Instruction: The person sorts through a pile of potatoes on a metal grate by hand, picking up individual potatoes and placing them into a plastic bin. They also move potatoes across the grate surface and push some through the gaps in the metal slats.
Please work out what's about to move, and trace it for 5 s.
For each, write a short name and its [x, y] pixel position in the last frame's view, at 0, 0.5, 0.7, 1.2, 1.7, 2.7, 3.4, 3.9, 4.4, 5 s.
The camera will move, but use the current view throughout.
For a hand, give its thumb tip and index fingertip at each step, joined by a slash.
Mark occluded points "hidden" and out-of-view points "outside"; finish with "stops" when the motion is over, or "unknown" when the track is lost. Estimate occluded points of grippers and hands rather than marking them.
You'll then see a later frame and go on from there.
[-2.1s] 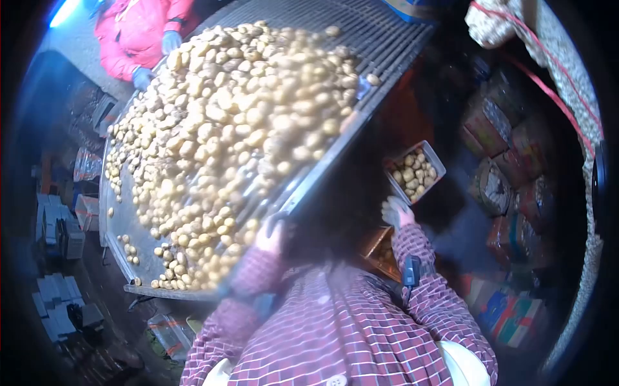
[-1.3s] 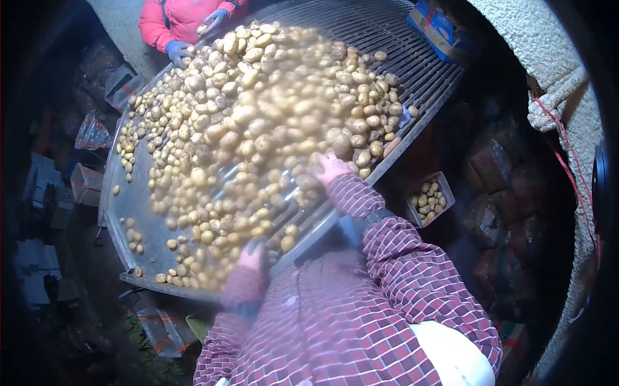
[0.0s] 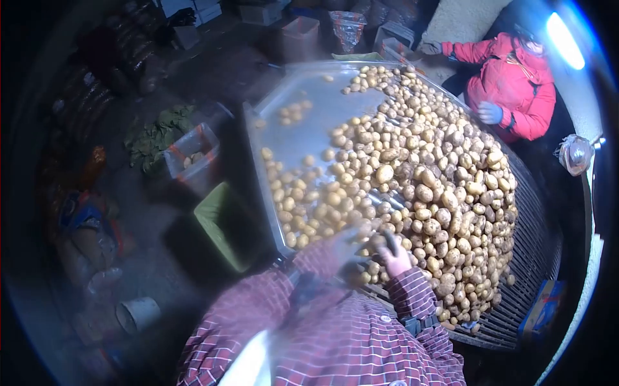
yellow oval potato: [372, 237] [187, 147] [197, 153] hidden hidden hidden hidden hidden hidden hidden
handful of two potatoes: hidden hidden hidden hidden hidden [450, 194] [426, 318] [328, 382] hidden hidden
left hand: [361, 257]/[374, 236] [181, 161]/[192, 153] [222, 153]/[229, 146] [388, 185]/[393, 163] [371, 212]/[370, 192] [425, 205]/[434, 193] [406, 278]/[409, 277] [402, 287]/[417, 286] [398, 278]/[408, 278] [397, 280]/[406, 278]
right hand: [376, 247]/[383, 231] [362, 254]/[362, 241] [371, 263]/[374, 253] [372, 278]/[375, 264] [449, 198]/[459, 189] [446, 202]/[457, 193] [443, 308]/[438, 303] outside/[333, 382] [450, 302]/[458, 299] [438, 271]/[446, 263]

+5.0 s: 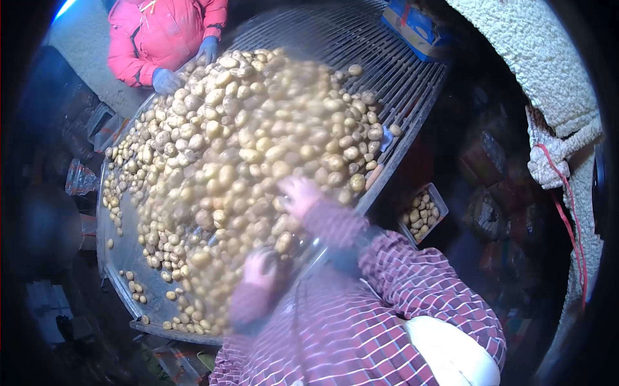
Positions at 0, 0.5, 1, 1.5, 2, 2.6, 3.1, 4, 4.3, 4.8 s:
round speckled potato: hidden [260, 240] [274, 262] [258, 273] [257, 276] [245, 270] [246, 271] [246, 272] [246, 274] [247, 280]
left hand: [277, 262]/[278, 253] [250, 245]/[258, 236] [279, 246]/[276, 230] [228, 259]/[248, 239] [218, 259]/[241, 239] [214, 263]/[235, 245] [215, 256]/[236, 240] [208, 265]/[229, 248] [210, 267]/[230, 250] [211, 271]/[230, 258]
right hand: [285, 204]/[280, 190] [272, 236]/[258, 216] [290, 200]/[280, 185] [238, 182]/[233, 169] [257, 174]/[254, 162] [269, 179]/[266, 157] [315, 136]/[313, 119] [242, 104]/[248, 95] [247, 132]/[250, 125] [232, 164]/[227, 156]

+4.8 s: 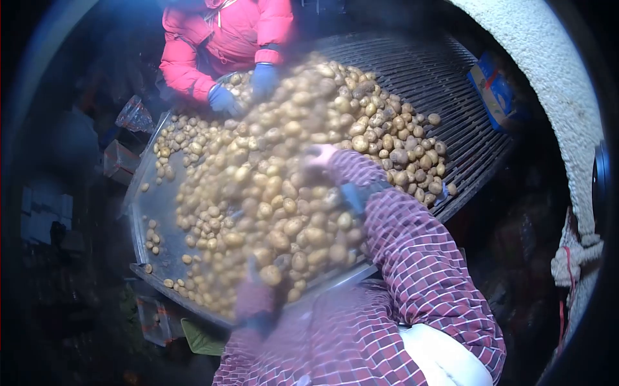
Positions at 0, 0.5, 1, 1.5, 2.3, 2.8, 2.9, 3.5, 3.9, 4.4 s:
round speckled potato: [271, 275] [266, 302] [320, 332] [371, 329] [379, 334] [389, 334] [402, 336] hidden hidden hidden
large brownish potato: [308, 156] [332, 257] [352, 324] [380, 347] [386, 350] [393, 349] [403, 345] hidden hidden hidden
round tan potato: hidden hidden hidden hidden hidden hidden hidden [369, 254] [338, 251] [288, 284]
left hand: [242, 254]/[263, 249] [277, 284]/[285, 272] [327, 312]/[335, 310] [367, 337]/[374, 320] [374, 339]/[376, 324] [390, 340]/[390, 325] [404, 347]/[404, 331] [289, 307]/[293, 301] [279, 309]/[285, 302] [264, 286]/[284, 279]
right hand: [303, 167]/[300, 158] [330, 242]/[317, 236] [347, 311]/[343, 311] [379, 341]/[381, 322] [383, 341]/[387, 330] [397, 336]/[395, 329] [404, 340]/[404, 333] [368, 288]/[370, 279] [328, 268]/[335, 242] [276, 294]/[271, 293]

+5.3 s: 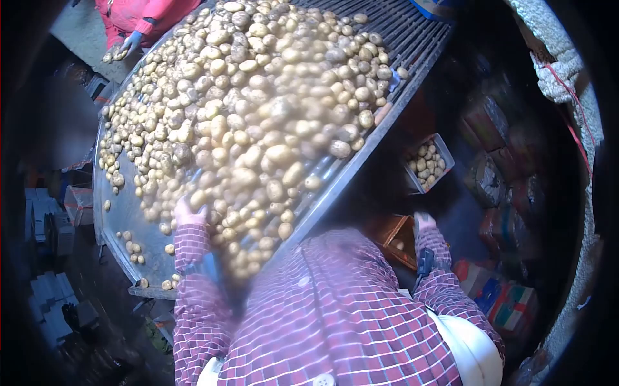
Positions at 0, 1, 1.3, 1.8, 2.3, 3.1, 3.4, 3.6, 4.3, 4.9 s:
pair of oblong yellow potatoes: [197, 200] [219, 251] [218, 307] [248, 309] hidden hidden hidden hidden hidden hidden
round pale potato: hidden hidden [247, 232] [239, 253] [249, 245] [263, 234] [257, 259] [230, 308] hidden hidden
left hand: [205, 207]/[188, 193] [201, 253]/[213, 250] [211, 319]/[213, 300] [237, 324]/[242, 318] [253, 222]/[254, 216] [255, 220]/[258, 209] [234, 253]/[244, 249] [220, 313]/[229, 310] [241, 210]/[245, 203] [264, 203]/[277, 195]
right hand: [413, 218]/[415, 214] [300, 178]/[282, 166] [247, 232]/[223, 233] [245, 260]/[231, 259] [281, 202]/[273, 197] [256, 178]/[237, 165] [252, 247]/[221, 236] [268, 227]/[262, 222] [265, 173]/[279, 164] [269, 169]/[263, 159]

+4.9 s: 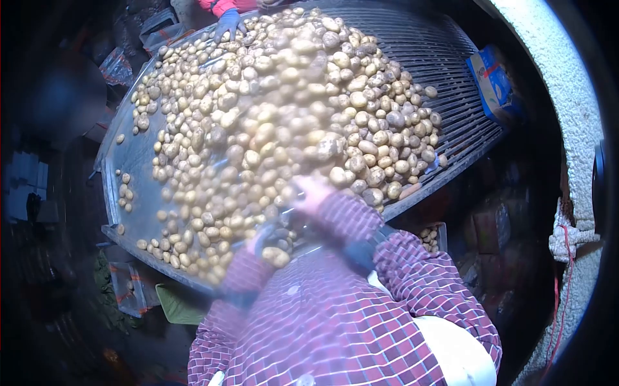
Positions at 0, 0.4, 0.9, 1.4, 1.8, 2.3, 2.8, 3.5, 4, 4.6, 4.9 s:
oblong pale yellow potato: [276, 257] [270, 256] [261, 273] [194, 321] hidden hidden hidden hidden hidden hidden hidden
round golden potato: hidden [264, 230] [250, 247] [181, 316] hidden hidden hidden hidden hidden hidden hidden
small yellow potato: hidden [329, 180] [268, 259] [194, 308] hidden hidden hidden hidden hidden hidden hidden
handful of tan potatoes: hidden hidden hidden hidden hidden hidden [239, 218] [241, 175] [188, 270] [188, 310] hidden
large pinkish tan potato: hidden hidden hidden hidden hidden hidden hidden [289, 141] [244, 153] [192, 279] hidden
left hand: [274, 223]/[288, 221] [269, 229]/[281, 225] [254, 242]/[268, 234] [177, 307]/[185, 305] [173, 268]/[171, 263] [260, 206]/[256, 195] [231, 219]/[240, 208] [248, 185]/[236, 170] [164, 269]/[172, 254] [187, 316]/[189, 312] [165, 300]/[164, 295]
right hand: [296, 200]/[294, 188] [325, 191]/[328, 176] [309, 155]/[309, 141] [203, 297]/[201, 274] [268, 227]/[262, 208] [272, 190]/[268, 182] [243, 209]/[240, 193] [281, 148]/[283, 135] [243, 132]/[242, 134] [200, 295]/[184, 283] [215, 180]/[222, 168]

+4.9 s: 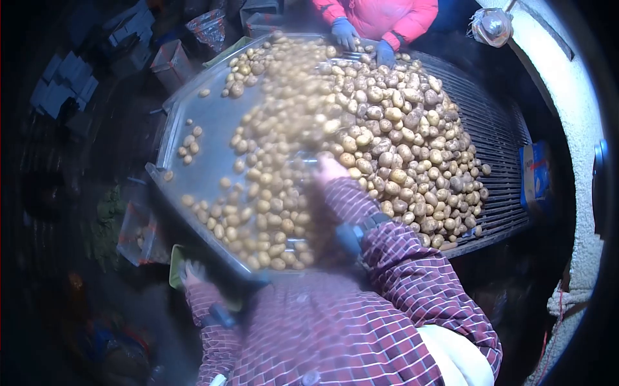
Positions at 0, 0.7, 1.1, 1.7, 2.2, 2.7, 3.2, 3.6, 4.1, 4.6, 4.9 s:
round brown potato: hidden [281, 214] [278, 219] [251, 226] [186, 282] hidden hidden hidden hidden hidden hidden
round yellow potato: hidden [326, 124] [276, 199] [242, 207] [176, 274] hidden hidden hidden hidden hidden hidden
oval tan potato: hidden hidden hidden hidden hidden [344, 190] [287, 237] [287, 239] [294, 234] [288, 230] [295, 234]
light tan potato: hidden hidden hidden hidden hidden hidden hidden [298, 218] [282, 223] [277, 220] [283, 222]
pale yellow potato: hidden hidden hidden hidden hidden hidden hidden hidden hidden [343, 161] [342, 189]
left hand: [188, 263]/[186, 258] [286, 209]/[290, 199] [282, 210]/[288, 203] [233, 219]/[244, 210] [170, 272]/[175, 264] [247, 214]/[248, 202] [289, 222]/[298, 219] [289, 215]/[301, 211] [264, 212]/[286, 216] [288, 212]/[301, 216] [295, 220]/[308, 215]
right hand: [309, 174]/[316, 167] [329, 133]/[328, 122] [288, 162]/[289, 153] [281, 160]/[273, 159] [359, 155]/[369, 150] [337, 193]/[335, 192] [339, 152]/[342, 138] [323, 159]/[328, 150] [346, 136]/[347, 131] [341, 168]/[336, 153] [338, 203]/[335, 177]

